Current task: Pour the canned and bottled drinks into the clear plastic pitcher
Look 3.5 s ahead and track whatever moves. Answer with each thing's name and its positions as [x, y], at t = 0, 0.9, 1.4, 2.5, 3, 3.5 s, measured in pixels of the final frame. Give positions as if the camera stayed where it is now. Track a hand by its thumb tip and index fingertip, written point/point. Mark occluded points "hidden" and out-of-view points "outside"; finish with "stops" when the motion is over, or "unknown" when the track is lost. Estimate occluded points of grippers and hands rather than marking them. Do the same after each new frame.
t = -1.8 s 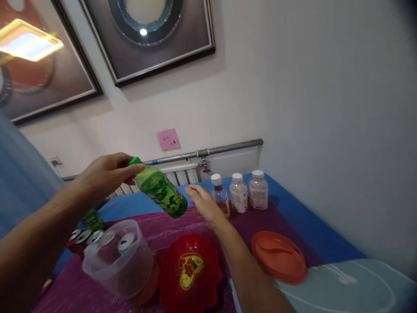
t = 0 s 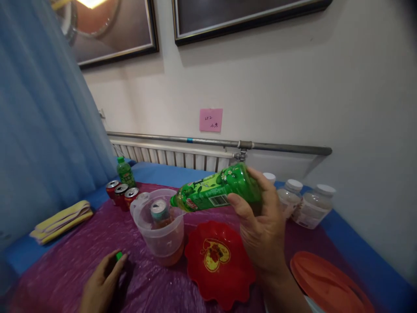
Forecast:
green tea bottle: [218, 191] [216, 187] [212, 187] [208, 181] [203, 182] [181, 157]
green bottle cap: [119, 256] [121, 258] [116, 256] [159, 187] [154, 180] [142, 141]
left hand: [127, 253]/[123, 251] [130, 258]/[122, 252] [121, 252]/[115, 248] [159, 186]/[156, 182] [160, 178]/[154, 173] [156, 144]/[150, 138]
right hand: [228, 191]/[245, 168] [222, 191]/[243, 164] [213, 197]/[237, 164] [234, 175]/[232, 174] [228, 180]/[229, 182] [228, 178]/[226, 178]

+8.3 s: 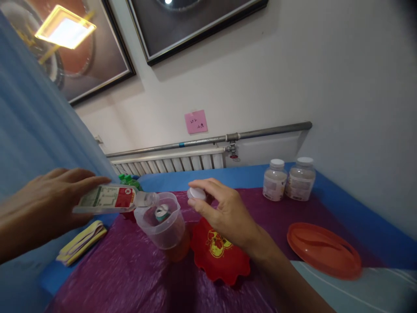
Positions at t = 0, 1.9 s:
clear bottle with red and white label: [114, 199] [143, 216]
white bottle cap: [197, 195] [184, 200]
left hand: [94, 202]/[109, 182] [126, 232]/[131, 204]
right hand: [190, 200]/[185, 187] [188, 211]/[178, 189]

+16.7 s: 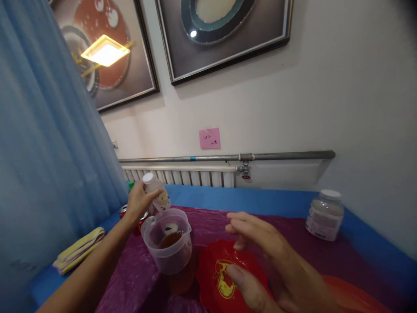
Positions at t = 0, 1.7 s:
right hand: [236, 261]/[230, 222] [317, 219]/[349, 217]

